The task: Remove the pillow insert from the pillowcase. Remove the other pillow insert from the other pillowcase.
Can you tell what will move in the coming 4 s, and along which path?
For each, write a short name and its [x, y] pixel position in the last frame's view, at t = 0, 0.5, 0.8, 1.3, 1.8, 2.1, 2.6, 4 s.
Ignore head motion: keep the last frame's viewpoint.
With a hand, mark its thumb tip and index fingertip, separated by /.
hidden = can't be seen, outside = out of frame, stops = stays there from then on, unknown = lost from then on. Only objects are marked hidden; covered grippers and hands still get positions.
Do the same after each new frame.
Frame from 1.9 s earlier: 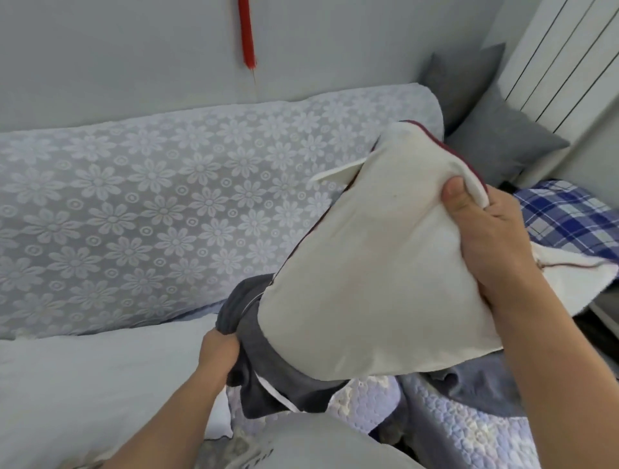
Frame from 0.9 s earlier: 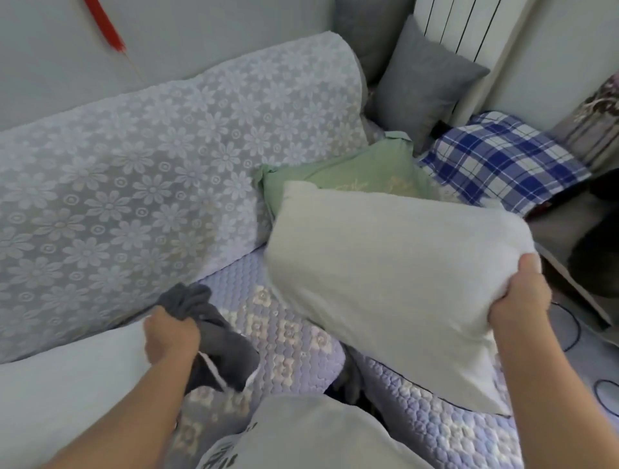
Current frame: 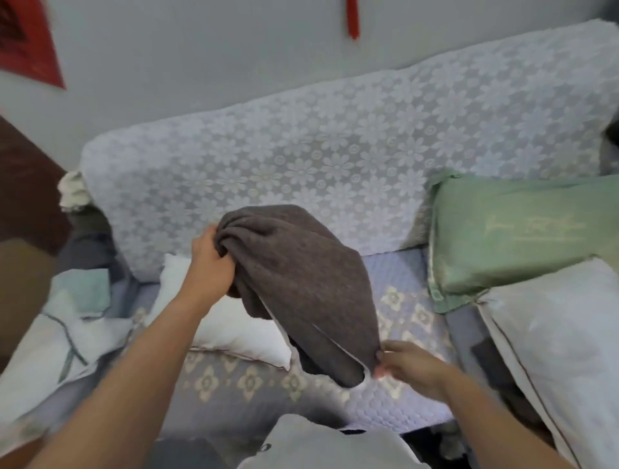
white pillow insert with dark red piping: [566, 348] [566, 348] [566, 348] [566, 348] [566, 348] [566, 348] [566, 348] [311, 309]
dark gray pillowcase: [305, 285] [253, 321] [251, 328] [213, 285] [208, 293] [241, 313] [547, 393] [554, 362]
left hand: [237, 240]/[238, 228] [156, 288]/[164, 269] [139, 286]/[152, 277] [74, 232]/[84, 231] [90, 222]/[96, 226] [172, 271]/[179, 273] [431, 332]/[434, 337] [273, 279]/[275, 284]
right hand: [372, 359]/[368, 359] [290, 248]/[287, 261] [258, 239]/[253, 230] [256, 276]/[258, 277] [223, 241]/[220, 234] [205, 287]/[202, 283] outside/[612, 372] [397, 312]/[396, 329]

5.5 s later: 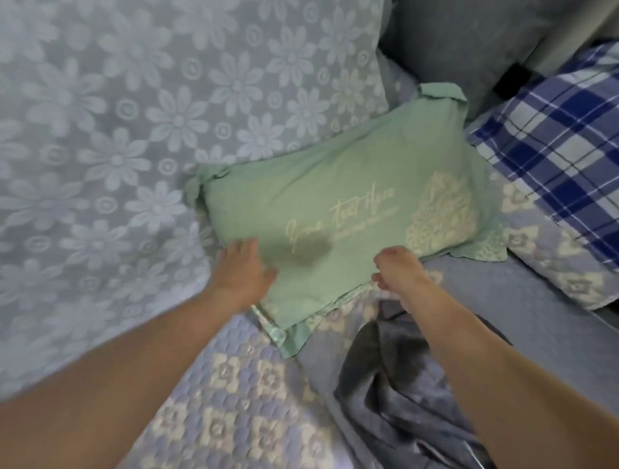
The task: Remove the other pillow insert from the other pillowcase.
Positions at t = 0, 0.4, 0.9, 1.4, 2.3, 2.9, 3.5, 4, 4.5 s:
green printed pillowcase: [343, 213] [376, 220] [231, 291] [199, 429] [169, 458] outside outside outside outside
left hand: [277, 268]/[255, 242] [329, 245]/[313, 219] [45, 372]/[59, 371] outside outside outside outside outside outside
right hand: [378, 261]/[376, 261] [424, 233]/[437, 229] [348, 263]/[342, 245] [353, 468]/outside outside/[203, 443] outside outside outside outside/[104, 455]

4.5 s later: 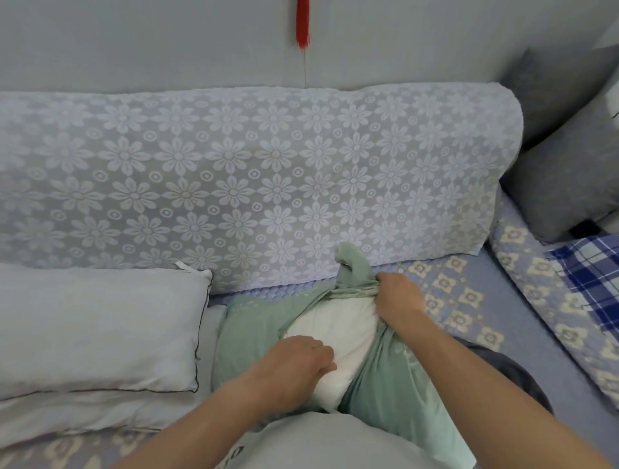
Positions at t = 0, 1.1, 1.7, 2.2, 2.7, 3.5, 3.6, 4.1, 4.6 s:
green printed pillowcase: [377, 367] [375, 409] [273, 391] [333, 311] [324, 335] [281, 389] [264, 388] [280, 351] [346, 358]
plain cream pillow insert: [334, 343] [331, 358] [300, 294] [278, 228] [266, 225] [241, 296] [245, 271] [268, 239] [239, 336]
left hand: [335, 363]/[318, 369] [291, 324]/[295, 318] [294, 340]/[326, 268] [298, 180]/[272, 197] [241, 125]/[224, 144] [247, 235]/[233, 242] [245, 299]/[201, 257] [274, 210]/[273, 204] [161, 306]/[151, 298]
right hand: [387, 289]/[380, 286] [418, 368]/[416, 338] [343, 312]/[334, 313] [362, 244]/[369, 227] [408, 322]/[400, 307] [276, 290]/[278, 307] [285, 269]/[289, 290] [290, 345]/[292, 317] [349, 386]/[351, 390]

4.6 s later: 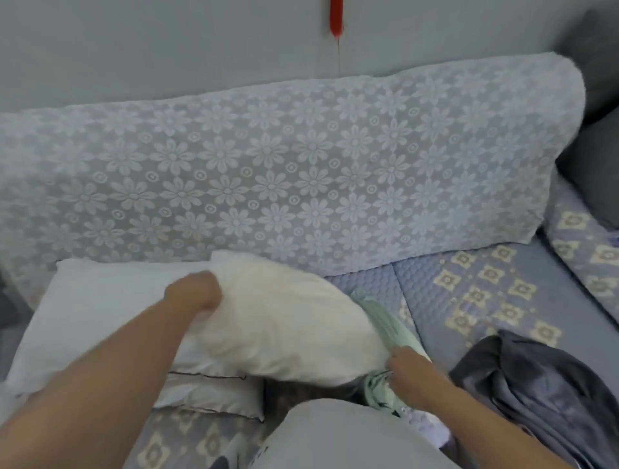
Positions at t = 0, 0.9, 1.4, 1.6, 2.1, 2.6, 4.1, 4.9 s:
green printed pillowcase: [392, 348] [359, 399] [382, 370] [420, 348] [445, 337] [438, 330] [581, 340] outside
plain cream pillow insert: [285, 324] [172, 384] [222, 399] [268, 350] [279, 325] [237, 292] [344, 290] [334, 305]
left hand: [215, 294]/[204, 288] [315, 315]/[291, 309] [314, 327]/[302, 329] [341, 298]/[328, 301] [405, 300]/[397, 293] [395, 277]/[386, 276] [372, 213]/[356, 201] [507, 365]/[498, 356]
right hand: [396, 376]/[398, 380] [385, 310]/[392, 323] [468, 310]/[460, 319] [542, 284]/[529, 296] [549, 335]/[572, 344] [580, 290]/[555, 315] outside outside

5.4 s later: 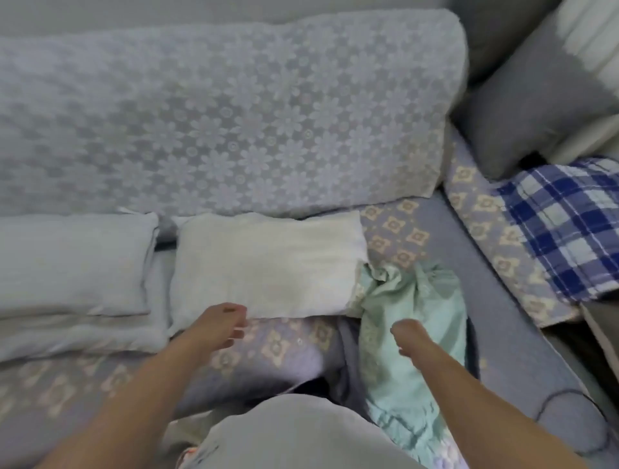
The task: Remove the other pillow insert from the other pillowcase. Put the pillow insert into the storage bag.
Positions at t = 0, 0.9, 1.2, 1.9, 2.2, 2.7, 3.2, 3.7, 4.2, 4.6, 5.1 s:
white mesh bag with green zipper: hidden outside outside outside outside outside outside outside outside [503, 376] [420, 320]
plain white mesh bag: hidden hidden hidden outside outside outside [66, 411] [207, 378] [401, 258] [402, 219] [402, 219]
left hand: [246, 313]/[248, 315] outside outside outside outside outside outside [181, 384]/[191, 384] [442, 201]/[438, 206] [468, 271]/[467, 252] [437, 275]/[452, 262]
right hand: [396, 330]/[393, 327] outside outside outside outside outside outside outside outside [548, 359]/[542, 357] [453, 283]/[445, 265]

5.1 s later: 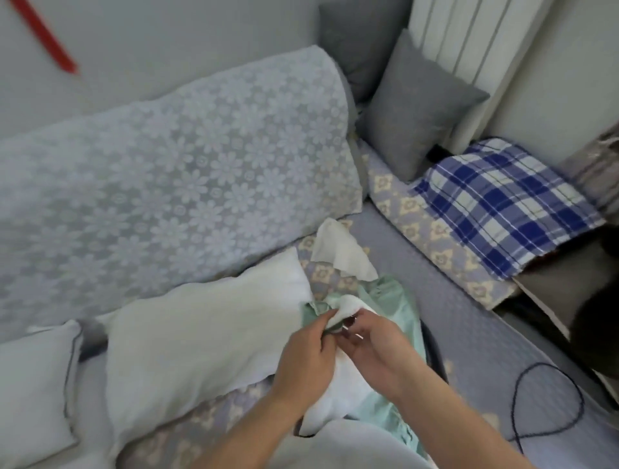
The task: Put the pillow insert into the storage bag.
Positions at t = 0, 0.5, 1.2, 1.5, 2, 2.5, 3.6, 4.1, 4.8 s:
white mesh bag with green zipper: [340, 372] [197, 372] [158, 311] [158, 307] [162, 359] [16, 375] [129, 302] [85, 399] [111, 353]
left hand: [328, 331]/[343, 310] [150, 333]/[171, 334] [34, 301]/[45, 308] outside/[13, 306] [98, 308]/[125, 322] outside outside [6, 279]/[15, 277] [27, 300]/[44, 331]
right hand: [347, 333]/[335, 316] [178, 301]/[181, 317] [176, 264]/[203, 289] [164, 255]/[141, 264] [83, 306]/[117, 333] [95, 303]/[36, 262] [159, 217]/[168, 217] [9, 355]/[22, 331] [55, 314]/[52, 328]

